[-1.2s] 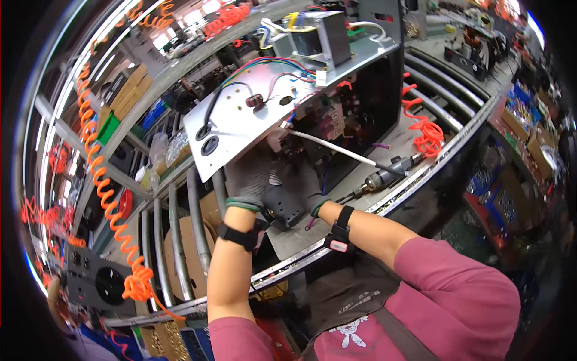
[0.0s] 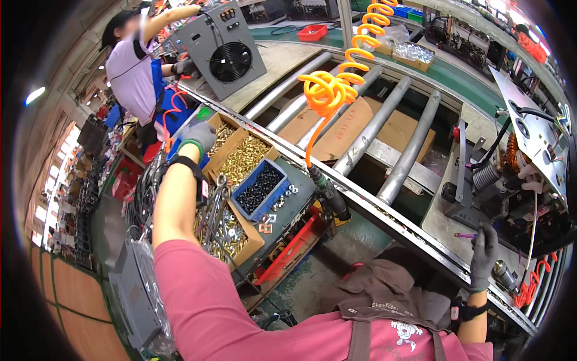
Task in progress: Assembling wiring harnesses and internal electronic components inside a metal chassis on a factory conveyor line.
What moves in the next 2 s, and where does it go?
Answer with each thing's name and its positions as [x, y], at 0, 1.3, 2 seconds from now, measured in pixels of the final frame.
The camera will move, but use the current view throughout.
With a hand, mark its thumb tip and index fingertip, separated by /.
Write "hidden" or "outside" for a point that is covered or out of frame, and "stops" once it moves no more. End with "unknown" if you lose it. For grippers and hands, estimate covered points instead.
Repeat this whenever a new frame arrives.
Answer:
square copper washer: [269, 218] [267, 233] [274, 222]
left hand: [212, 137]/[214, 134] [208, 106]/[210, 102] [238, 233]/[234, 229]
right hand: [480, 235]/[482, 225] [283, 242]/[265, 229] [284, 240]/[270, 232]

